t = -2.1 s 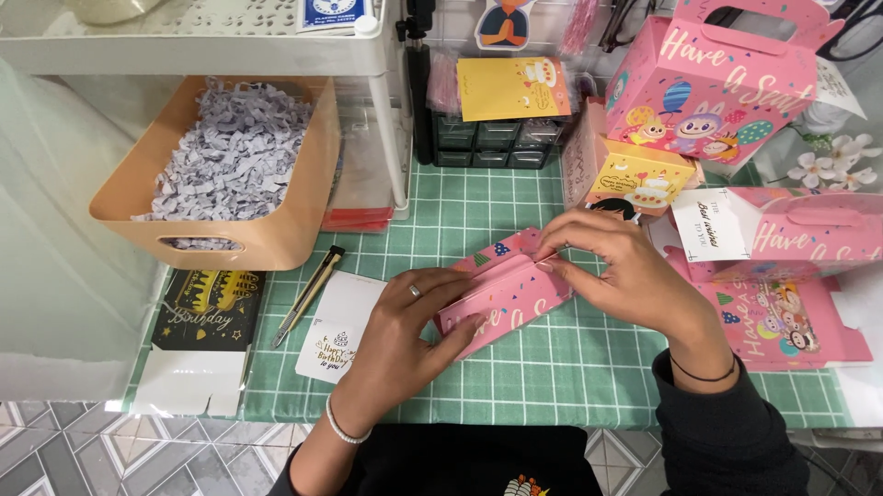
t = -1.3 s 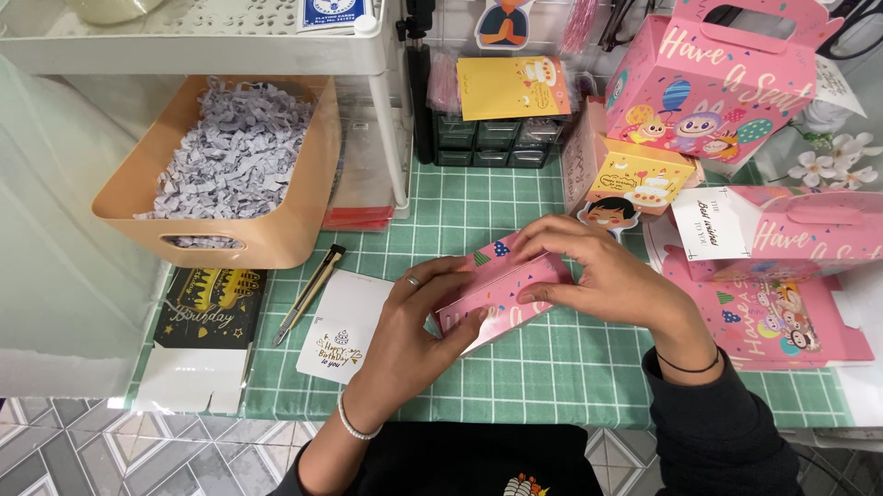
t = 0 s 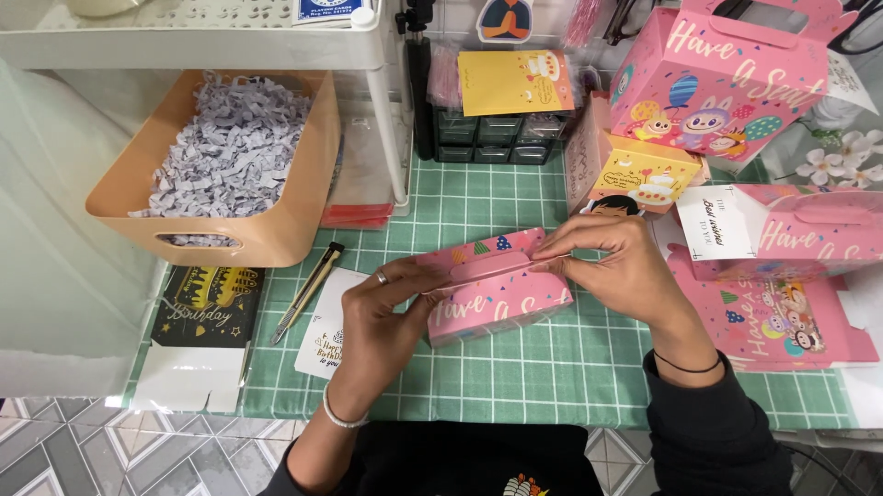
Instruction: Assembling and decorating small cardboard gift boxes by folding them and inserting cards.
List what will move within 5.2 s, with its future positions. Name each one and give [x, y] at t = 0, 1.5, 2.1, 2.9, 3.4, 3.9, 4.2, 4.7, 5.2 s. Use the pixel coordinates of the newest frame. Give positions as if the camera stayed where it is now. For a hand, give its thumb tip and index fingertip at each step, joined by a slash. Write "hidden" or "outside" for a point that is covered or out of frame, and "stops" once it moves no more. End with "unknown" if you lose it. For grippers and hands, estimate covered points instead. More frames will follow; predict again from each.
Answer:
left hand: [446, 288]/[446, 285] [441, 288]/[443, 277] [418, 281]/[405, 265] [457, 345]/[458, 321] [474, 354]/[476, 332] [487, 358]/[482, 343] [491, 344]/[490, 333] [472, 351]/[411, 278] [471, 327]/[458, 274]
right hand: [534, 264]/[538, 265] [539, 264]/[536, 261] [555, 294]/[588, 223] [544, 318]/[536, 288] [534, 331]/[527, 309] [528, 339]/[524, 321] [526, 334]/[521, 325] [548, 311]/[556, 297] [531, 290]/[556, 276]

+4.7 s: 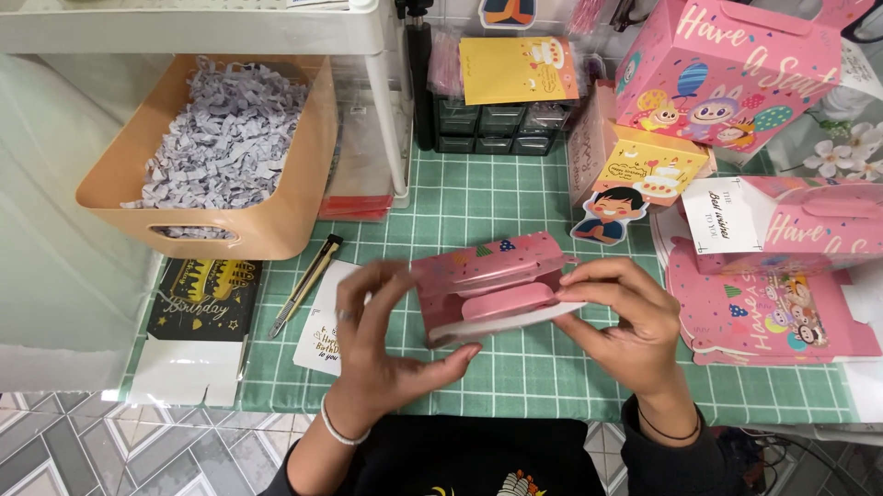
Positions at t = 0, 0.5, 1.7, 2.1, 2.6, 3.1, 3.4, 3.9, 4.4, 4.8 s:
pink gable gift box: [491, 287] [494, 281] [496, 285] [496, 284] [502, 296] [511, 301] stops
left hand: [474, 345]/[412, 272] [473, 321]/[460, 267] [472, 323]/[469, 271] [471, 337]/[467, 263] [464, 331]/[472, 273] [466, 315]/[475, 283] [478, 332]/[474, 288] [472, 325]/[476, 300] [469, 324]/[462, 320] [464, 329]/[464, 320]
right hand: [551, 305]/[560, 291] [534, 284]/[560, 269] [529, 291]/[564, 272] [537, 294]/[581, 279] [534, 296]/[572, 251] [544, 280]/[553, 263] [591, 280]/[576, 263] [572, 271]/[561, 260] [573, 273]/[565, 263] [562, 274]/[559, 273]

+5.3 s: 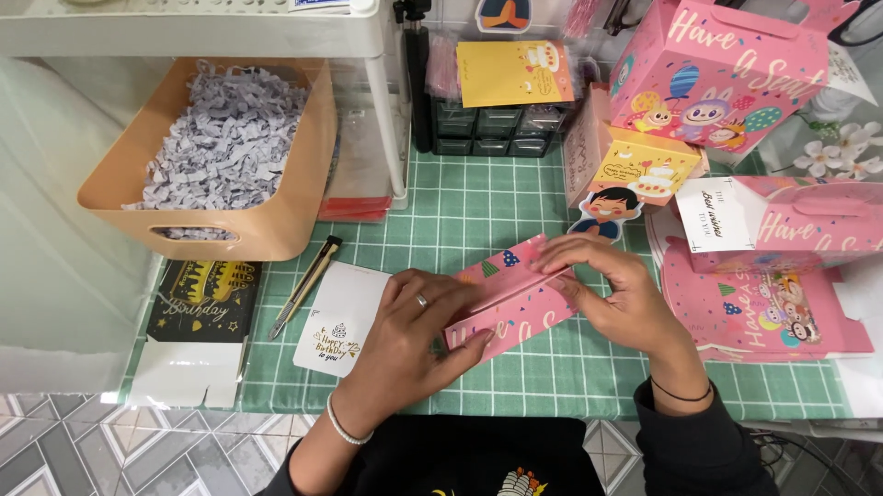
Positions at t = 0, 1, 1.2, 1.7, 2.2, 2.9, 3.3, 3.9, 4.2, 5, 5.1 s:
pink gable gift box: [510, 295] [511, 278] [512, 277] stops
left hand: [490, 330]/[482, 293] [449, 287]/[455, 282] [451, 287]/[452, 274] [487, 312]/[477, 264] [499, 294]/[495, 270] [502, 291]/[504, 268] [497, 285]/[500, 288] [496, 282]/[501, 291] [493, 284]/[498, 295] [499, 292]/[499, 265] [503, 300]/[494, 256]
right hand: [550, 278]/[543, 274] [557, 251]/[550, 243] [572, 246]/[564, 232] [561, 254]/[560, 256] [531, 288]/[545, 245] [523, 289]/[528, 236] [533, 275]/[535, 248] [532, 272]/[541, 250] [532, 272]/[547, 248] [530, 278]/[537, 236] [550, 269]/[548, 226]

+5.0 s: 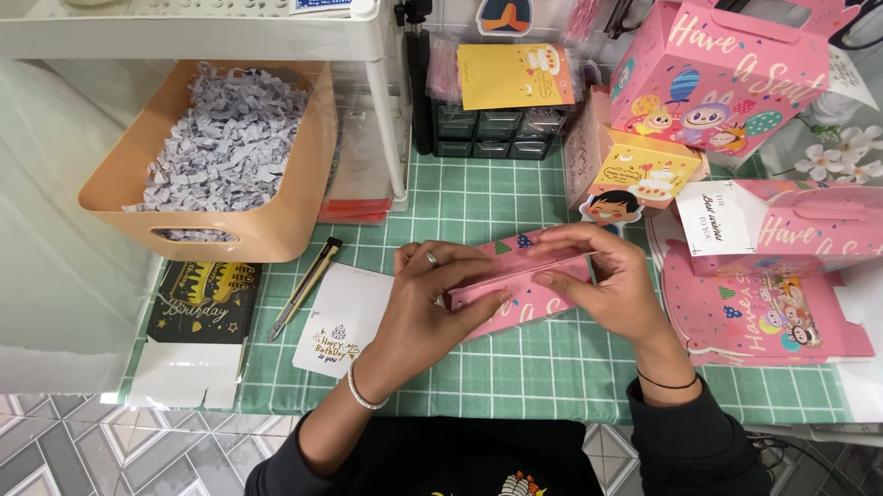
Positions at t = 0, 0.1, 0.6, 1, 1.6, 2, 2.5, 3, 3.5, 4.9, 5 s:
left hand: [500, 295]/[500, 269] [504, 304]/[496, 260] [499, 305]/[486, 262] [486, 290]/[487, 261] [460, 288]/[471, 274] [454, 288]/[467, 273] [461, 291]/[473, 264] [414, 281]/[451, 253] [457, 268]/[463, 259] [473, 300]/[480, 274] [475, 301]/[479, 271]
right hand: [532, 281]/[539, 240] [551, 273]/[549, 230] [548, 260]/[555, 253] [561, 250]/[552, 251] [556, 259]/[553, 249] [561, 258]/[558, 253] [560, 257]/[559, 245] [576, 256]/[603, 214] [568, 291]/[612, 226] [561, 256]/[548, 246] [567, 251]/[549, 241]

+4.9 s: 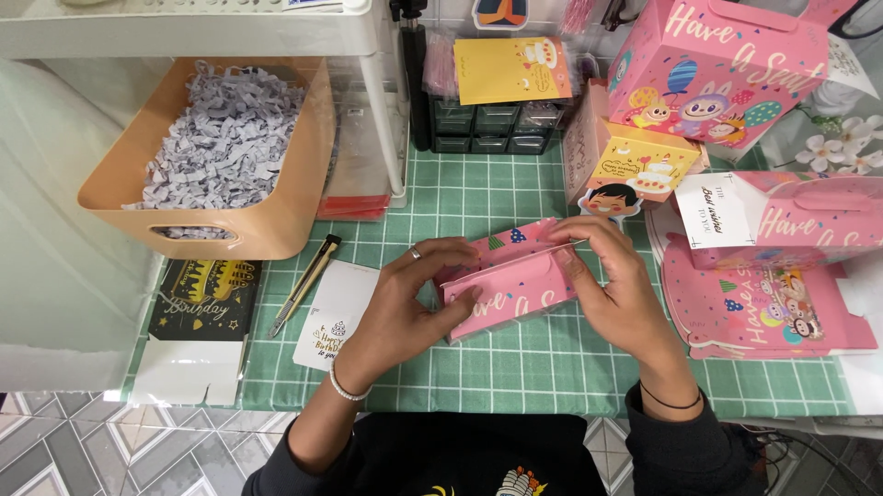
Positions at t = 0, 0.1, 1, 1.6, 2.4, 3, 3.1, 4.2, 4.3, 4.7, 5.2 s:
pink gable gift box: [506, 278] [506, 278] [506, 280] [499, 282] [484, 269] [495, 243] [493, 237] [503, 233] [504, 232] [505, 221] [513, 199]
left hand: [472, 295]/[478, 269] [473, 296]/[477, 266] [465, 346]/[421, 251] [453, 347]/[411, 256] [428, 312]/[407, 266] [463, 345]/[404, 261] [469, 349]/[404, 259] [456, 346]/[450, 289] [454, 345]/[444, 282] [483, 322]/[467, 242] [491, 297]/[471, 218]
right hand: [559, 250]/[546, 240] [565, 245]/[547, 235] [590, 307]/[598, 276] [566, 327]/[577, 297] [513, 361]/[514, 351] [487, 341]/[528, 276] [476, 340]/[536, 262] [515, 319]/[543, 271] [525, 314]/[559, 265] [518, 294]/[539, 245] [522, 279]/[550, 226]

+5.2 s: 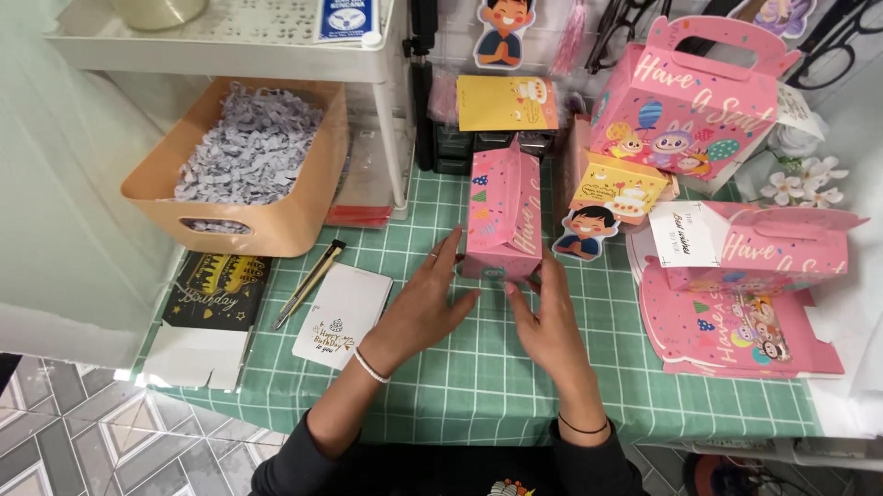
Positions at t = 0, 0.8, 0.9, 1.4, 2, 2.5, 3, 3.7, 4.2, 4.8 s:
white Happy Birthday card: [341, 316] [337, 309] [339, 308] [335, 304] [352, 273] [417, 236] stops
yellow birthday cake card: [506, 103] [506, 103] [506, 103] [506, 103] [506, 103] [506, 103] [506, 103] [511, 108] [527, 103] [513, 172]
left hand: [476, 296]/[461, 224] [371, 348]/[300, 309] [371, 349]/[302, 311] [370, 345]/[307, 311] [391, 310]/[325, 276] [424, 215]/[436, 196] [497, 135]/[493, 116] [467, 128]/[481, 141] [498, 87]/[504, 91] [492, 179]/[498, 175]
right hand: [507, 284]/[532, 236] [433, 330]/[430, 319] [432, 336]/[428, 325] [432, 345]/[428, 333] [430, 344]/[426, 334] [428, 343]/[427, 336] [435, 343]/[433, 337] [429, 352]/[433, 340] [429, 354]/[432, 340] [435, 346]/[433, 341]

